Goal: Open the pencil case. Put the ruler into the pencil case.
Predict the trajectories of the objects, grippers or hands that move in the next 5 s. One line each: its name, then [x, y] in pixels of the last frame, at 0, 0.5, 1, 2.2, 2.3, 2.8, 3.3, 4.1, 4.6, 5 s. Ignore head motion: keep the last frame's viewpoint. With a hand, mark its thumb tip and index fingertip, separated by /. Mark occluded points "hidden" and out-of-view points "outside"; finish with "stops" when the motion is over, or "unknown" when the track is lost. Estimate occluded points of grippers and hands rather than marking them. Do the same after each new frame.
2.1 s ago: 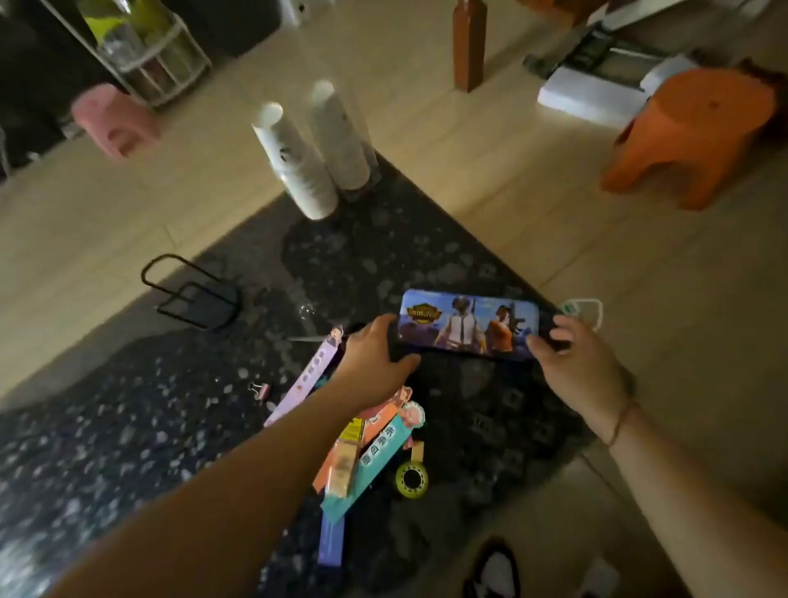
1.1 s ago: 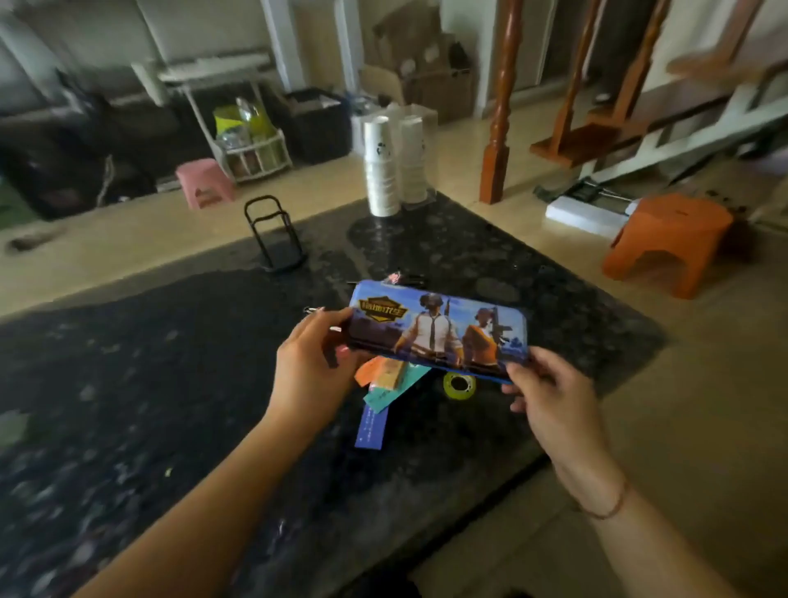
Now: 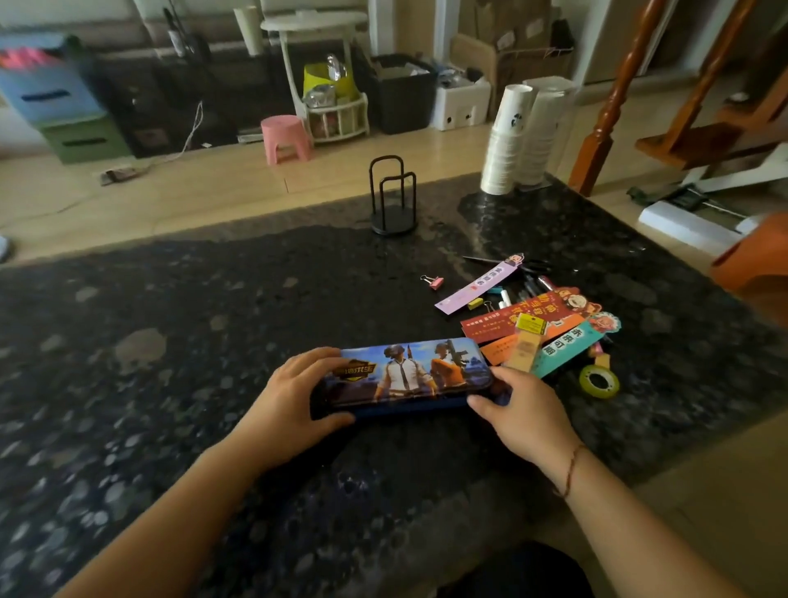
blue tin pencil case: [404, 376] [401, 354] [366, 351] [365, 360] stops
blue inner tray: hidden [405, 376] [366, 373] [380, 475] [386, 471] [427, 461] stops
teal bookmark ruler: [569, 345] [569, 345] [569, 345] [569, 345] [569, 345] [638, 336] [713, 363] [707, 351] [730, 343] [714, 350]
dark purple bookmark ruler: [506, 408] [506, 408] [506, 408] [506, 408] [506, 408] [525, 393] [519, 379] [581, 408] [603, 449] [564, 463]
orange bookmark ruler: [536, 338] [536, 338] [536, 338] [536, 338] [536, 338] [536, 338] [536, 338] [536, 338] [546, 334] [595, 373]
tan packet with yellow label: [526, 342] [526, 342] [526, 342] [526, 342] [526, 342] [526, 342] [526, 342] [526, 342] [547, 349] [661, 346]
left hand: [354, 420]/[353, 359] [336, 348]/[322, 326] [289, 360]/[293, 360] [294, 465]/[298, 461] [303, 453]/[301, 439] [546, 417]/[511, 374] [516, 396]/[511, 365] [514, 341]/[499, 327] [517, 345]/[499, 329] [537, 416]/[526, 385]
right hand: [466, 392]/[480, 366] [474, 367]/[479, 380] [446, 362]/[456, 362] [529, 387]/[524, 389] [550, 378]/[548, 385] [580, 366]/[575, 378] [575, 393]/[562, 395] [600, 410]/[594, 390] [610, 392]/[604, 381] [578, 396]/[552, 394]

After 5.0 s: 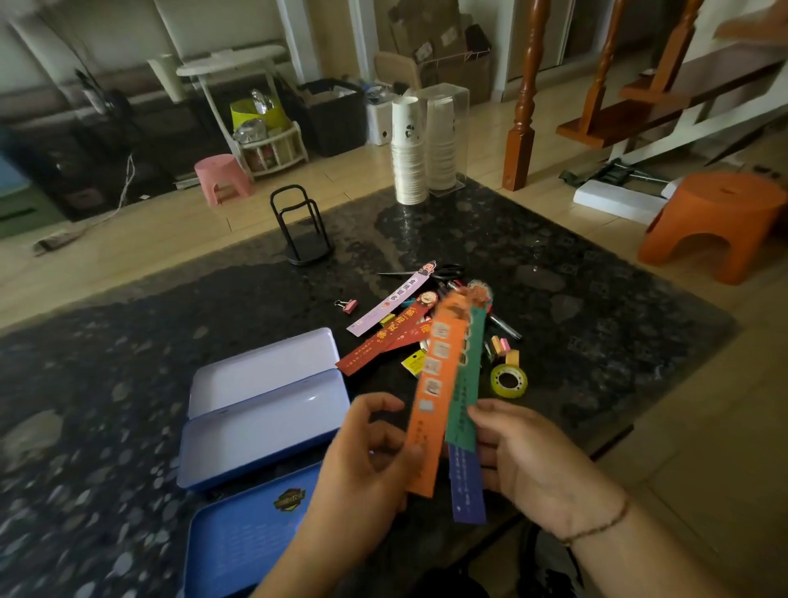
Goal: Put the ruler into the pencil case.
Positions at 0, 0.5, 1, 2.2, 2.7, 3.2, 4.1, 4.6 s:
teal bookmark ruler: [469, 367] [489, 353] [505, 341] [506, 291] [503, 295] [515, 305] [519, 313] [403, 383]
dark purple bookmark ruler: [465, 478] [483, 460] [501, 451] [517, 451] [501, 447] [497, 450] [483, 437] hidden
orange bookmark ruler: [436, 392] [463, 395] [480, 383] hidden hidden hidden hidden hidden
red bookmark ruler with cartoon head: [389, 333] [389, 333] [401, 316] [499, 384] [489, 381] [493, 387] [490, 372] [410, 418]
red bookmark ruler with pointed tip: [404, 338] [404, 338] [404, 338] [433, 327] [427, 305] [474, 366] [475, 339] hidden
lilac bookmark ruler: [390, 301] [390, 301] [390, 301] [390, 301] [390, 301] [390, 301] [456, 369] hidden
left hand: [418, 439]/[404, 408] [461, 429]/[460, 420] [379, 337]/[368, 318] [390, 338]/[383, 319] [400, 337]/[403, 345] [405, 339]/[401, 338] [457, 435]/[443, 417] [378, 344]/[357, 315]
right hand: [467, 406]/[445, 409] [488, 398]/[471, 383] [505, 385]/[497, 368] [499, 379]/[494, 377] [494, 377]/[481, 375] [492, 379]/[480, 361] [483, 372]/[468, 355] [434, 426]/[428, 374]

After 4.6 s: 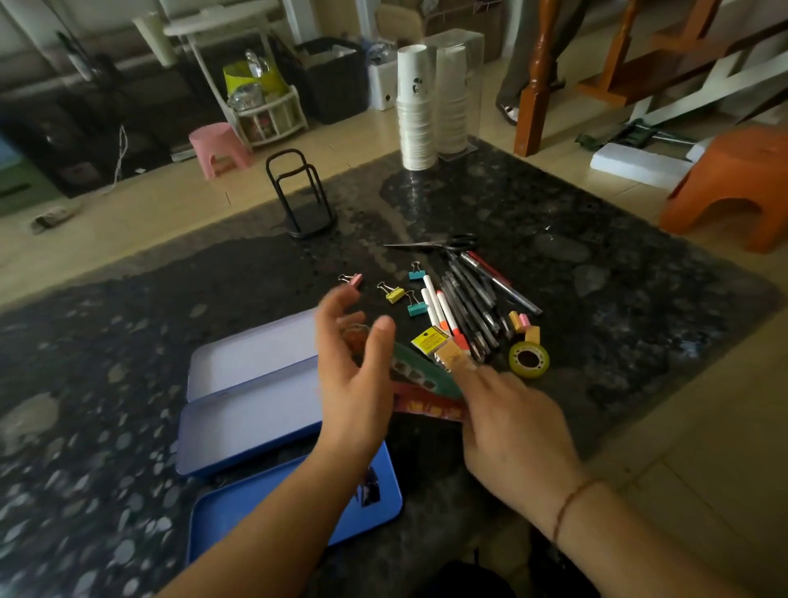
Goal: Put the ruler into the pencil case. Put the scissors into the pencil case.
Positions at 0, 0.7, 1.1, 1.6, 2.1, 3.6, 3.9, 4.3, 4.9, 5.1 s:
teal bookmark ruler: [419, 367] hidden hidden [494, 367] hidden hidden hidden hidden hidden hidden
red bookmark ruler with cartoon head: [425, 403] [465, 394] [459, 401] [478, 392] [299, 392] [295, 390] [296, 394] [300, 387] [345, 375] [345, 375]
black-handled scissors: [438, 244] [438, 244] [438, 244] [438, 244] [438, 244] [438, 244] [438, 244] [438, 244] [416, 245] [390, 185]
left hand: [388, 321]/[364, 290] [446, 374]/[457, 375] [445, 403]/[442, 392] [430, 400]/[434, 366] [250, 403]/[254, 386] [250, 416]/[246, 376] [259, 417]/[253, 376] [272, 406]/[258, 373] [239, 376]/[251, 368] [201, 371]/[215, 360]
right hand: [450, 410]/[443, 353] [472, 399]/[453, 362] [460, 406]/[441, 373] [477, 364]/[499, 367] [300, 408]/[297, 358] [326, 380]/[325, 362] [327, 389]/[326, 373] [324, 371]/[328, 370] [421, 244]/[427, 242] [390, 197]/[402, 193]

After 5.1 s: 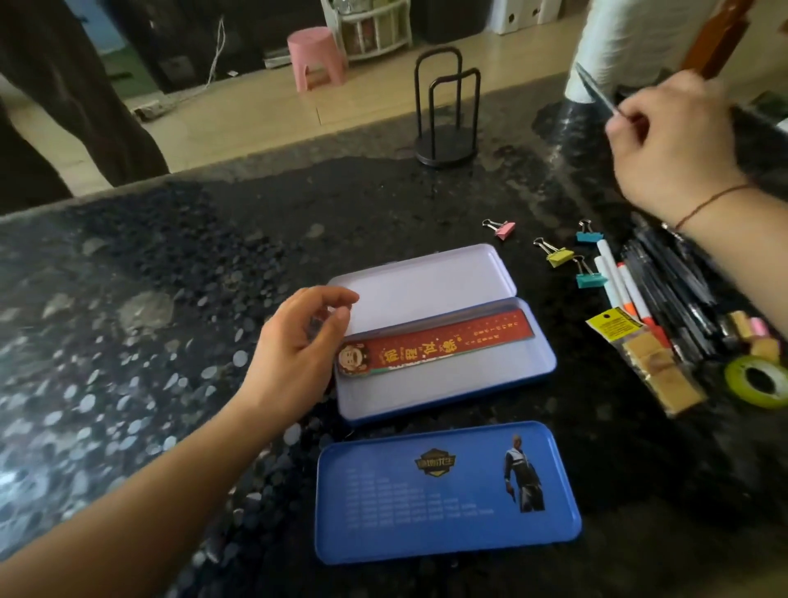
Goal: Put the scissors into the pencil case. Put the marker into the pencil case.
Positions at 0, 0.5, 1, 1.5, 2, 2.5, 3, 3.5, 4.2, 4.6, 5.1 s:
black-handled scissors: [612, 106] [396, 360] [403, 370] hidden hidden hidden [445, 353] [417, 374] [456, 373] stops
white marker with purple band: [609, 284] [609, 284] [609, 284] [609, 284] [609, 284] [609, 284] [600, 276] [519, 229] [395, 334] [457, 328] [457, 328]
left hand: [342, 305]/[359, 296] [368, 361]/[367, 330] [391, 385]/[385, 361] [505, 348]/[495, 326] [572, 264]/[571, 240] [486, 321]/[484, 302] [418, 366]/[411, 365] [408, 378]/[390, 308] [407, 425]/[375, 301] [416, 428]/[392, 304] [435, 428]/[429, 344]
right hand: [613, 122]/[622, 121] [424, 334]/[419, 344] [452, 337]/[452, 351] [627, 334]/[623, 328] [746, 334]/[743, 315] [645, 307]/[641, 310] [601, 292]/[629, 298] [543, 253]/[540, 250] [400, 323]/[424, 314] [629, 271]/[645, 285] [612, 294]/[639, 301]

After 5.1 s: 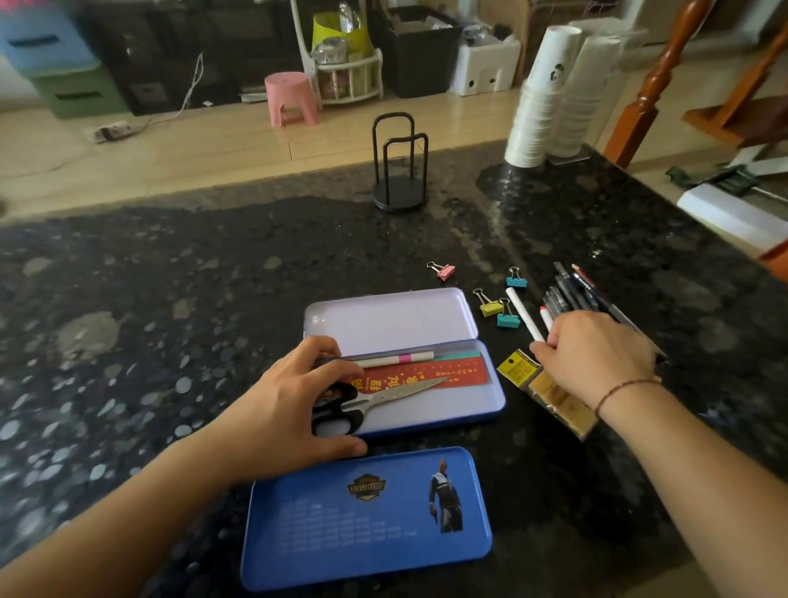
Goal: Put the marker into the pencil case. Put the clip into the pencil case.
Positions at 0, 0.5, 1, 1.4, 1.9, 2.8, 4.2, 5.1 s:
white marker with orange band: [527, 318] [393, 372] [416, 362] stops
white marker with red-orange cap: [547, 318] [547, 318] [547, 327] [548, 335] [408, 365] [414, 371] stops
teal-green binder clip: [507, 319] [507, 319] [507, 319] [507, 319] [507, 319] [507, 319] [465, 352] [469, 352]
yellow binder clip: [491, 307] [491, 307] [491, 307] [491, 307] [491, 307] [491, 307] [491, 307] [481, 383]
left hand: [366, 452]/[368, 373] [351, 367]/[354, 339] [371, 378]/[371, 372] [379, 386]/[385, 382] [356, 379]/[372, 360] [400, 395]/[393, 354] [444, 419]/[435, 344] [470, 413]/[460, 355]
right hand: [531, 333]/[554, 340] [432, 370]/[442, 361] [485, 318]/[498, 327] [545, 350]/[566, 356] [449, 365]/[455, 362] [535, 318]/[526, 298] [460, 349]/[464, 337] [487, 394]/[487, 389]

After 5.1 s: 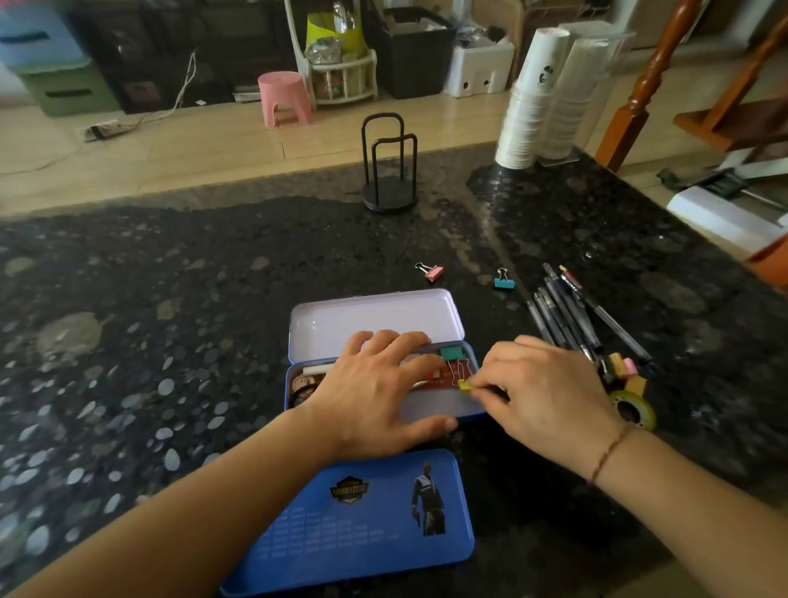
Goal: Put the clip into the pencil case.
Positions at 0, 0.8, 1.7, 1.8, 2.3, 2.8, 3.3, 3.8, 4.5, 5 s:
blue binder clip: [504, 282] [504, 277] [479, 365] [478, 376] [471, 376] [444, 383] [446, 392] stops
pink binder clip: [433, 273] [433, 273] hidden hidden hidden hidden [430, 350] [454, 398] [451, 407] [453, 410]
left hand: [453, 414]/[446, 356] [449, 352]/[444, 317] [443, 275]/[450, 262] [441, 276]/[451, 263] [429, 237]/[443, 234] [383, 277]/[402, 277] [438, 366]/[454, 341] [451, 398]/[463, 387] [455, 409]/[456, 395] [452, 396]/[441, 398]
right hand: [472, 395]/[472, 391] [501, 297]/[493, 279] [479, 370]/[466, 348] [477, 381]/[466, 361] [466, 386]/[458, 362] [433, 394]/[425, 360] [465, 359]/[450, 334] [473, 401]/[470, 398] [471, 415]/[469, 413] [472, 412]/[470, 411]

